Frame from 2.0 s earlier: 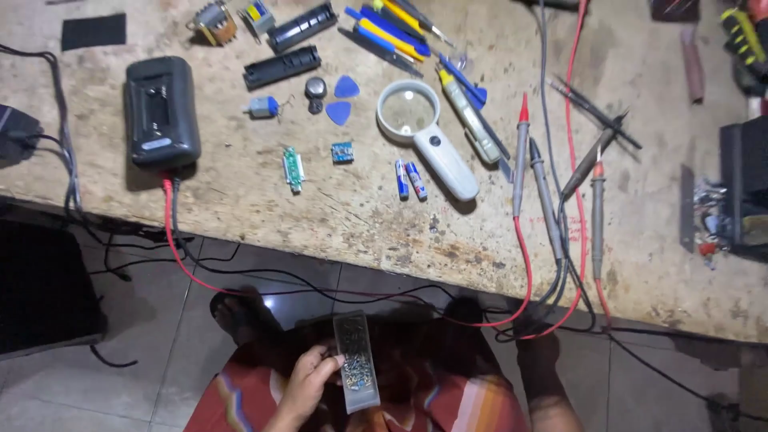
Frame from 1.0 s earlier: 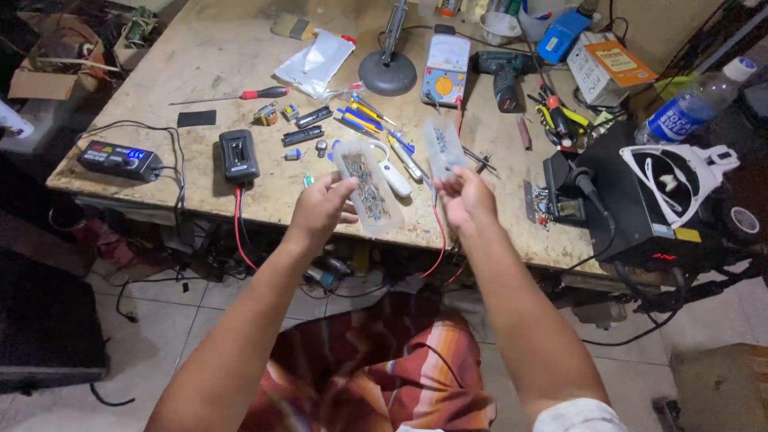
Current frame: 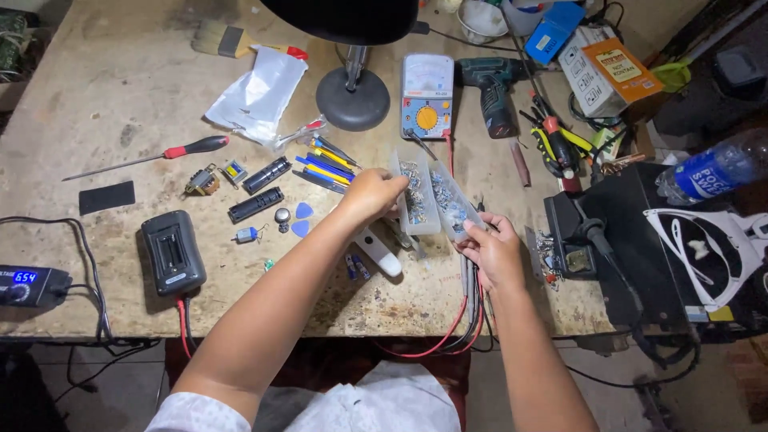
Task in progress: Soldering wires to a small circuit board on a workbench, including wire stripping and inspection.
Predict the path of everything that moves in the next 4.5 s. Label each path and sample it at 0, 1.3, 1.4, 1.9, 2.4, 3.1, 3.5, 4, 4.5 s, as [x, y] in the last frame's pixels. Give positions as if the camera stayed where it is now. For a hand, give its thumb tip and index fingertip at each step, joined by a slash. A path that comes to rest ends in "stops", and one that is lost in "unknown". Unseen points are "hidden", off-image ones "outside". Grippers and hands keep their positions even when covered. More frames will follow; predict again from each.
clear plastic tray of mostly blue resistors: [454, 205] [458, 204] [453, 204] [430, 195] stops
left hand: [411, 183]/[399, 187] [417, 191]/[404, 194] [414, 189]/[401, 193] [388, 181]/[384, 183] [263, 271]/[256, 256] [269, 288]/[233, 248] [278, 285]/[248, 248] [190, 284]/[137, 280] [181, 269]/[107, 251]
right hand: [467, 221]/[480, 216] [484, 220]/[484, 216] [476, 220]/[476, 216] [448, 221]/[448, 212] [443, 267]/[447, 251] [380, 286]/[384, 271] stops

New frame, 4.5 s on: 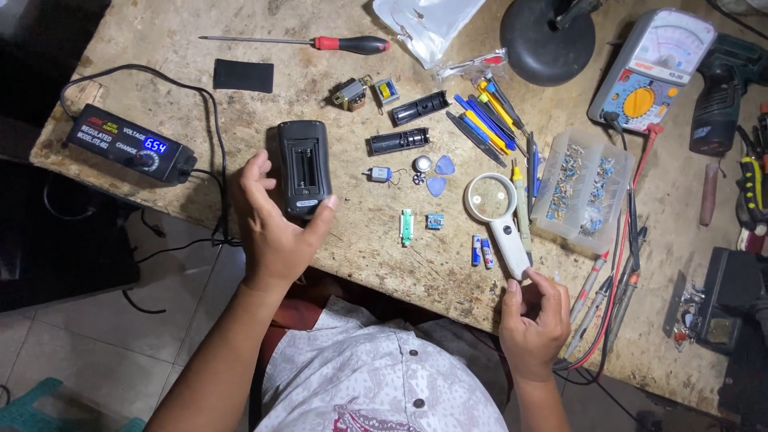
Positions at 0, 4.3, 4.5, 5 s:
right hand: [516, 284]/[530, 272] [683, 369]/[702, 360] [668, 375]/[686, 372] [699, 354]/[715, 345]

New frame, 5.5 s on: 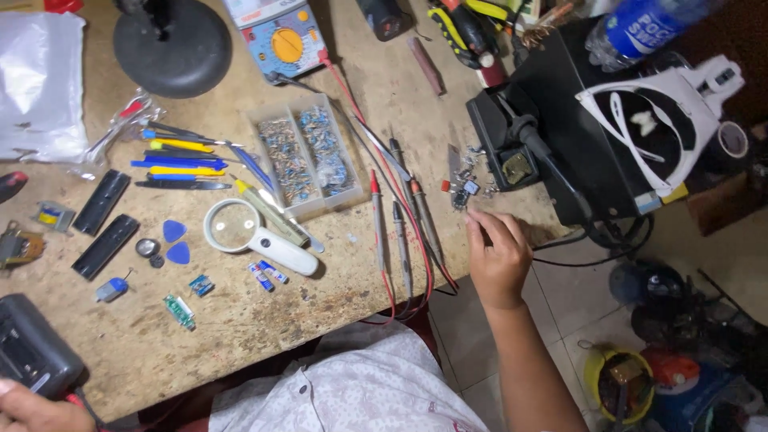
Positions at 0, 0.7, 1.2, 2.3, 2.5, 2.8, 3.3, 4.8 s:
white magnifying glass: [258, 238] [258, 238] [258, 238] [258, 238] [258, 238] [258, 238] [259, 238] [260, 321]
left hand: [3, 379]/[10, 378] outside outside [184, 336]/[95, 314] [183, 336]/[98, 313] [180, 335]/[100, 310] [188, 337]/[108, 304] [176, 346]/[107, 302]
right hand: [472, 215]/[474, 208] [467, 213]/[486, 198] [468, 212]/[470, 208] [470, 208]/[472, 206] [470, 209]/[472, 206] [468, 209]/[470, 207] [268, 269]/[275, 239] [266, 342]/[260, 306]

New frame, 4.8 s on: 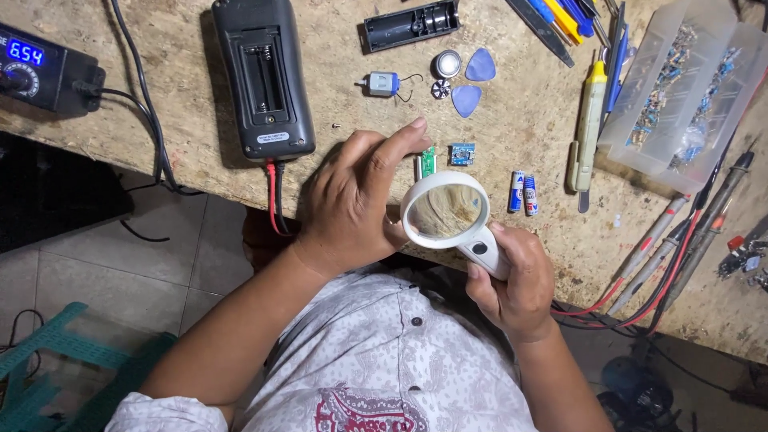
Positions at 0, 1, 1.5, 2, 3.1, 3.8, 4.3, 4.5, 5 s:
white magnifying glass: [470, 235] [473, 237] [468, 238] [499, 232] [495, 232] [493, 231] [497, 233] stops
voltage knob of the black power adapter: [17, 79] [17, 79] [17, 79] [24, 86] [42, 83] [34, 83] [22, 87] [16, 86] [18, 82]
left hand: [418, 211]/[422, 121] [424, 210]/[428, 123] [401, 247]/[404, 127] [4, 115]/outside [17, 109]/outside outside outside outside outside
right hand: [474, 264]/[497, 227] [473, 264]/[497, 225] [475, 266]/[496, 231] [500, 259]/[529, 223] stops

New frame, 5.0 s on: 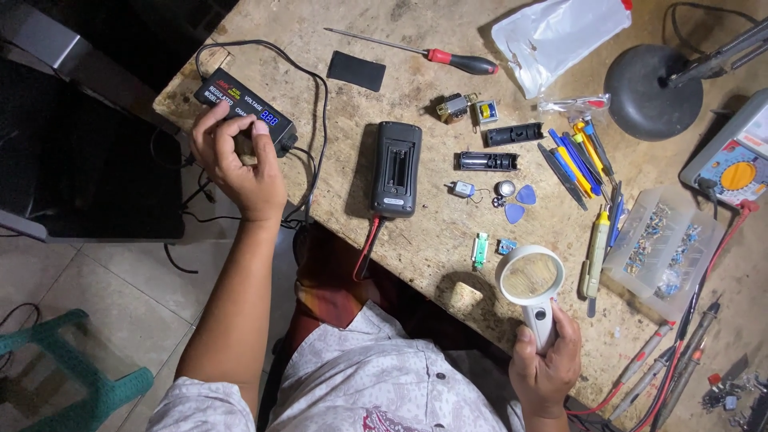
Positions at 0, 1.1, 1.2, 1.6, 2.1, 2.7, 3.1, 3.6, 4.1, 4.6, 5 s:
black power plug with cord: hidden hidden hidden hidden hidden hidden hidden [211, 183] [191, 188] outside [319, 72]
left hand: [253, 125]/[254, 119] [256, 123]/[253, 122] [256, 123]/[252, 121] [238, 129]/[248, 113] [256, 126]/[254, 125] [202, 192]/[199, 200] [201, 183]/[210, 186] [216, 176]/[217, 176] [172, 190]/[189, 191] outside/[250, 10] [323, 51]/[287, 66]

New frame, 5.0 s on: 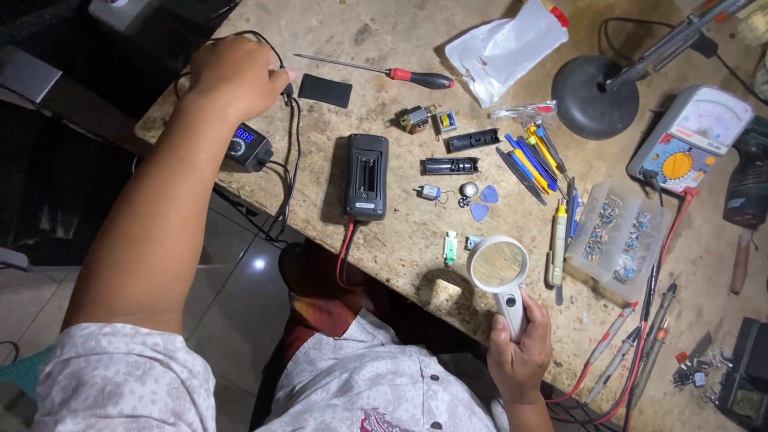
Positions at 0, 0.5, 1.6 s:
left hand: [293, 72]/[259, 87] [385, 192]/[335, 146] [393, 213]/[389, 205]

